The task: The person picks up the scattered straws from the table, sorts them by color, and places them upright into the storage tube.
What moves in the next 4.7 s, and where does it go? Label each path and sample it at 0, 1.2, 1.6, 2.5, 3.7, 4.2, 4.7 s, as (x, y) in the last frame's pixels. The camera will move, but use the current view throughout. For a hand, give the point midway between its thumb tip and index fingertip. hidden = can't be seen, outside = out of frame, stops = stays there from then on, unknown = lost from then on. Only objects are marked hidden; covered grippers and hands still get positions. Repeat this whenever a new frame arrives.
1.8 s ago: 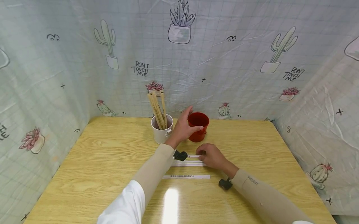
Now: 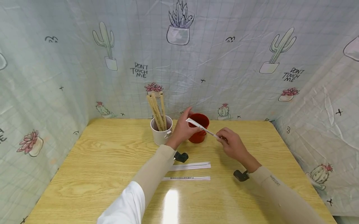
white paper-wrapped straw: (204, 129) (187, 129) (191, 131) (195, 113) stops
right hand: (216, 139) (197, 127) (195, 126) (198, 120) (192, 165) (194, 166) (205, 160)

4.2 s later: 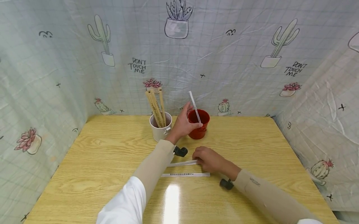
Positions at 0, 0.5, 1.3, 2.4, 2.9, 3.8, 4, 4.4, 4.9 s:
white paper-wrapped straw: (187, 162) (187, 161) (195, 144) (205, 94) (203, 98) (196, 107) stops
right hand: (194, 162) (204, 157) (211, 144) (203, 109) (202, 112) (199, 145) (196, 156) (191, 163) (188, 164)

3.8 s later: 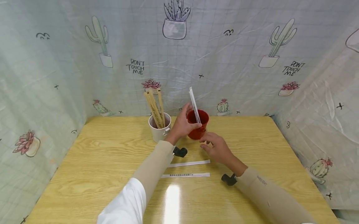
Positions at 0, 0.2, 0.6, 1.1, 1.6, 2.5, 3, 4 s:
white paper-wrapped straw: (187, 164) (187, 164) (187, 164) (186, 164) (181, 167) (188, 160) (198, 152) (196, 128)
right hand: (198, 145) (196, 156) (190, 163) (188, 164) (191, 165) (206, 157) (215, 149) (201, 122)

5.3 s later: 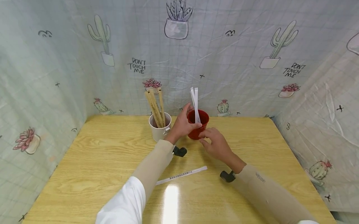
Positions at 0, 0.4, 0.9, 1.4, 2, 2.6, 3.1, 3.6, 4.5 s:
white paper-wrapped straw: (182, 175) (182, 175) (181, 175) (175, 183) (182, 172) (186, 162) (185, 145) (199, 106) (201, 106)
right hand: (198, 140) (193, 162) (187, 171) (187, 176) (195, 169) (200, 159) (197, 143) (201, 116) (202, 114)

